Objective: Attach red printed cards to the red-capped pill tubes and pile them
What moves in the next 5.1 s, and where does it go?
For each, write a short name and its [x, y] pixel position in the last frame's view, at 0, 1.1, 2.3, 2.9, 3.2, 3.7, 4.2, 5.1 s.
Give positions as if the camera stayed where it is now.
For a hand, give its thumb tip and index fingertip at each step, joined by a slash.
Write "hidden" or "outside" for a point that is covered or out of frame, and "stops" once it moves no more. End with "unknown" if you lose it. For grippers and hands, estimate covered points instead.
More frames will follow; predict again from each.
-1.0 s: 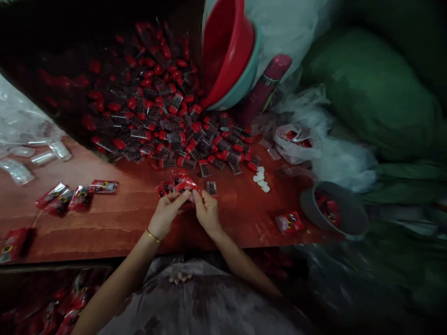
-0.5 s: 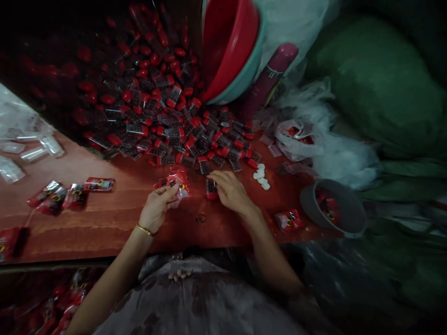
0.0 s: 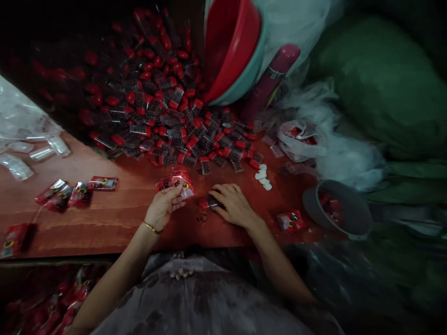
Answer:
red-capped pill tube: [209, 202] [201, 201] [159, 185] [101, 198] stops
red printed card sleeve: [182, 189] [191, 185] [157, 183] [99, 198] stops
red-capped pill tube: hidden hidden hidden [220, 183] [214, 195] [207, 191] [207, 194] [209, 202]
red printed card sleeve: hidden hidden hidden hidden hidden [179, 176] [185, 183] [181, 191]
left hand: [184, 184]/[183, 187] [197, 195]/[192, 193] [164, 184]/[164, 186] [188, 193]/[189, 188] [179, 185]/[180, 178] [180, 182]/[181, 180] [187, 187]/[187, 185] [182, 186]/[181, 194]
right hand: [214, 204]/[209, 194] [209, 203]/[205, 198] [193, 182]/[197, 174] [219, 187]/[217, 178] [209, 197]/[210, 188] [208, 195]/[209, 184] [194, 188]/[194, 198] [216, 204]/[209, 199]

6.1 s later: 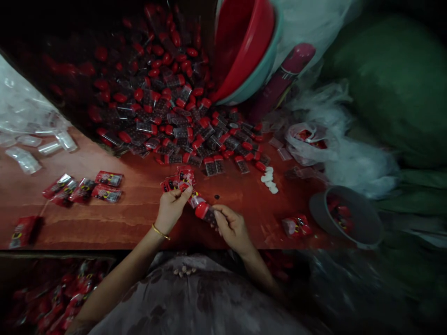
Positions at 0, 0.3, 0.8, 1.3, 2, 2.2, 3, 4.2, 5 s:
red-capped pill tube: [206, 213] [205, 209] [199, 203] [191, 190] [118, 177] [81, 185] stops
red printed card sleeve: [191, 196] [191, 194] [189, 190] [189, 187] [115, 176] [80, 186] stops
red-capped pill tube: hidden hidden hidden hidden [208, 167] [209, 170] [221, 185] [221, 185] [228, 188]
red-capped pill tube: hidden hidden hidden hidden hidden [217, 165] [227, 173] stops
left hand: [193, 189]/[189, 201] [196, 193]/[197, 198] [200, 197]/[199, 199] [202, 195]/[202, 201] [124, 174]/[131, 177] [93, 174]/[118, 172] [187, 191]/[181, 177] [191, 192]/[191, 189] [192, 183]/[187, 188]
right hand: [216, 212]/[208, 213] [214, 207]/[206, 210] [208, 204]/[202, 204] [206, 199]/[202, 199] [203, 171]/[206, 162] [213, 178]/[207, 168] [190, 183]/[183, 180] [195, 186]/[195, 201] [229, 193]/[231, 192]

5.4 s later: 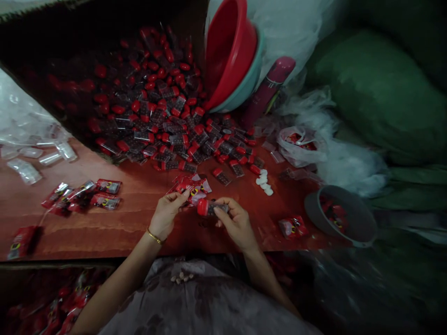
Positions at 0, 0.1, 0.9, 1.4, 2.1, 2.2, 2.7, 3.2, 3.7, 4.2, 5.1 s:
red-capped pill tube: [211, 208] [211, 208] [205, 208] [204, 202] [169, 192] [139, 188] [103, 194] stops
red printed card sleeve: [192, 195] [190, 194] [189, 194] [190, 195] [166, 190] [137, 188] [101, 194] stops
red-capped pill tube: [221, 177] [221, 177] [221, 177] [221, 177] [221, 177] [218, 174] [218, 192] [218, 187] stops
left hand: [191, 192]/[188, 196] [190, 193]/[187, 196] [196, 198]/[192, 197] [199, 200]/[196, 198] [177, 193]/[178, 195] [143, 183]/[147, 186] [193, 192]/[192, 184] [189, 190]/[189, 186] [189, 188]/[192, 183] [188, 184]/[187, 189] [192, 187]/[189, 189]
right hand: [215, 208]/[214, 206] [215, 206]/[214, 206] [211, 208]/[211, 207] [205, 205]/[206, 206] [195, 194]/[197, 192] [208, 185]/[212, 177] [217, 203]/[220, 189] [202, 192]/[201, 187] [196, 188]/[196, 185] [205, 182]/[200, 190] [210, 193]/[205, 195]

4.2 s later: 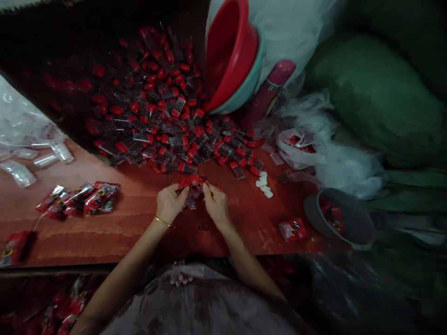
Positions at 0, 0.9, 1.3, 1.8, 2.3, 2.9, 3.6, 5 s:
red-capped pill tube: [219, 189] [219, 189] [221, 196] [220, 215] [214, 217] [215, 212] [200, 201] [121, 198]
red printed card sleeve: [191, 183] [193, 192] [191, 195] [195, 197] [194, 197] [196, 199] [190, 192] [119, 198]
left hand: [189, 186]/[187, 191] [193, 190]/[190, 192] [194, 190]/[190, 195] [197, 192]/[194, 196] [197, 194]/[195, 194] [202, 199]/[200, 199] [200, 193]/[200, 195] [193, 193]/[194, 188]
right hand: [205, 185]/[201, 193] [211, 197]/[205, 198] [218, 201]/[226, 193] [227, 215]/[223, 212] [220, 217]/[217, 213] [220, 213]/[218, 209] [205, 206]/[203, 203] [198, 195]/[198, 187]

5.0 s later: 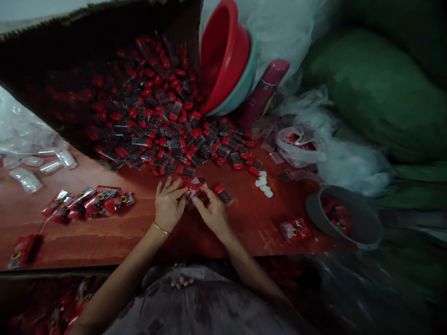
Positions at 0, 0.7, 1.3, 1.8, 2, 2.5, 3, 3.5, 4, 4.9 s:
red-capped pill tube: [223, 195] [219, 193] [216, 216] [208, 212] [198, 197] [191, 192] [188, 193] [187, 196] [208, 210] [217, 227]
red printed card sleeve: [192, 189] [189, 191] [197, 196] [194, 196] [192, 191] [188, 191] [186, 191] [185, 194] [207, 209] [216, 227]
left hand: [191, 195]/[192, 189] [193, 190]/[190, 193] [199, 194]/[197, 197] [205, 201]/[202, 200] [205, 201]/[203, 201] [203, 196]/[203, 196] [201, 199]/[204, 199] [198, 200]/[201, 196] [215, 219]/[215, 214] [207, 224]/[218, 212]
right hand: [196, 196]/[196, 189] [213, 196]/[214, 185] [226, 215]/[217, 214] [218, 209]/[210, 208] [212, 207]/[207, 202] [206, 201]/[204, 202] [204, 202]/[201, 202] [203, 207]/[200, 201] [217, 212]/[212, 213] [214, 226]/[209, 218]

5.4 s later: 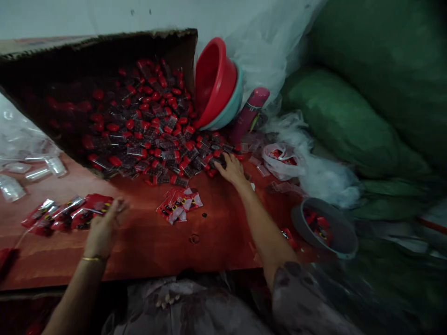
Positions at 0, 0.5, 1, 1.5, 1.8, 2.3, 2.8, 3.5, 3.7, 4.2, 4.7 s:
red-capped pill tube: [100, 204] [90, 210] [81, 216] [71, 223] stops
red printed card sleeve: [98, 203] [89, 209] [79, 216] [69, 223] stops
red printed card sleeve: hidden hidden hidden [179, 208] [181, 203] [185, 204] [184, 199] [181, 201] [183, 202] [187, 209] [184, 208]
red-capped pill tube: hidden hidden [224, 192] [224, 192] [224, 192] [224, 192] [224, 192] [221, 192] [218, 207] [209, 224] [205, 223]
left hand: [119, 199]/[122, 200] [66, 200]/[79, 192] [138, 212]/[136, 202] [154, 212]/[152, 204] [179, 205]/[180, 210] [184, 206]/[182, 215] [185, 204]/[183, 204] [183, 197]/[181, 204] [185, 197]/[183, 204] [188, 205]/[186, 211] [195, 213]/[193, 213]
right hand: [216, 162]/[224, 153] [210, 186]/[220, 173] [183, 206]/[181, 202] [184, 210]/[180, 210] [189, 211]/[190, 196] [190, 210]/[187, 219] [191, 203]/[186, 205] [213, 191]/[218, 189] [219, 208]/[220, 207] [209, 225]/[210, 223] [206, 222]/[207, 221]

